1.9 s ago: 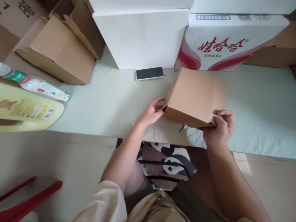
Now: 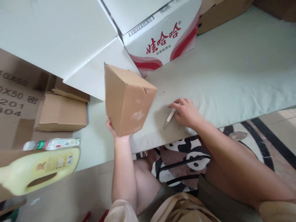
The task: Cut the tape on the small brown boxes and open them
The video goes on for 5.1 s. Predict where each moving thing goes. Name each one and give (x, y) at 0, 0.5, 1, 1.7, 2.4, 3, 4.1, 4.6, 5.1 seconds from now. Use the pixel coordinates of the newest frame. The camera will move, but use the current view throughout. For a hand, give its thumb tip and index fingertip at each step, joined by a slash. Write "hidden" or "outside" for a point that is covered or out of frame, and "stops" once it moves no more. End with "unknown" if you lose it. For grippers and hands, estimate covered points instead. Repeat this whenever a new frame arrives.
small brown cardboard box: (129, 100) (126, 95) (127, 95) (116, 93) (144, 87) (153, 106) (155, 101) (152, 102) (150, 101)
white utility knife: (170, 117) (161, 101) (160, 104) (159, 114) (175, 109) hidden hidden hidden hidden
left hand: (108, 116)/(119, 108) (114, 117)/(126, 107) (116, 117)/(123, 107) (110, 119)/(117, 109) (126, 115)/(134, 108) (117, 115)/(128, 110) (137, 123)/(133, 109) (133, 122)/(132, 111) (126, 119)/(133, 110)
right hand: (176, 112)/(169, 109) (168, 104)/(167, 113) (162, 111)/(162, 115) (161, 119)/(159, 121) (165, 116)/(164, 114) unknown

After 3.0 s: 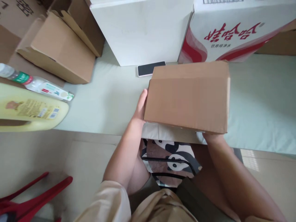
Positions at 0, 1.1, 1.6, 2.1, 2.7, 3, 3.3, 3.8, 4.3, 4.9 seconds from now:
small brown cardboard box: (187, 97) (197, 93) (189, 92) (190, 90) (179, 86) (166, 72) (170, 70) (179, 70) (172, 66) (180, 68)
white utility knife: hidden hidden hidden hidden (211, 110) (204, 100) (217, 94) (212, 98) (191, 105) (211, 97)
left hand: (143, 87)/(153, 89) (163, 106)/(162, 89) (155, 104)/(158, 92) (151, 97)/(160, 91) (143, 89)/(149, 91) (138, 83)/(152, 83) (144, 85)/(154, 83) (156, 92)/(161, 87) (156, 91)/(163, 86) (157, 93)/(165, 87)

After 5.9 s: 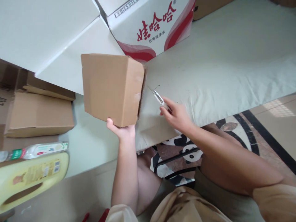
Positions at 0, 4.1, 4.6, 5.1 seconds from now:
small brown cardboard box: (113, 89) (140, 88) stops
white utility knife: (160, 100) hidden hidden (180, 127)
left hand: (107, 115)/(116, 103) (130, 120)/(114, 104) (130, 120)/(115, 104) (126, 119)/(116, 106)
right hand: (161, 109)/(156, 98) (169, 98)/(165, 104) (170, 102)/(168, 107) unknown

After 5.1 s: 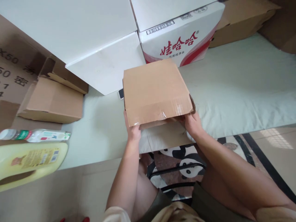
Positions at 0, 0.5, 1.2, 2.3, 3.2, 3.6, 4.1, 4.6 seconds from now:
small brown cardboard box: (157, 94) (154, 97) (141, 86) (156, 102) stops
left hand: (140, 119)/(131, 106) (133, 112)/(134, 112) (130, 118)/(126, 119) (129, 111)/(129, 110) (131, 112)/(131, 114) stops

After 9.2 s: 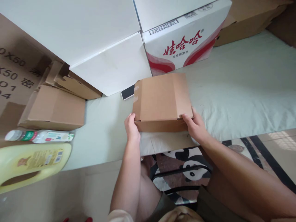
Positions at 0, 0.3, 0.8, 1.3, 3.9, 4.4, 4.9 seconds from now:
small brown cardboard box: (162, 102) (162, 102) (162, 102) (163, 102) (172, 140) (148, 102) (168, 99)
right hand: (181, 113)/(181, 109) (181, 113)/(180, 110) (181, 113)/(180, 109) (182, 113)/(181, 110) (183, 120)/(180, 109) (207, 94)/(186, 99) (194, 110)/(187, 109)

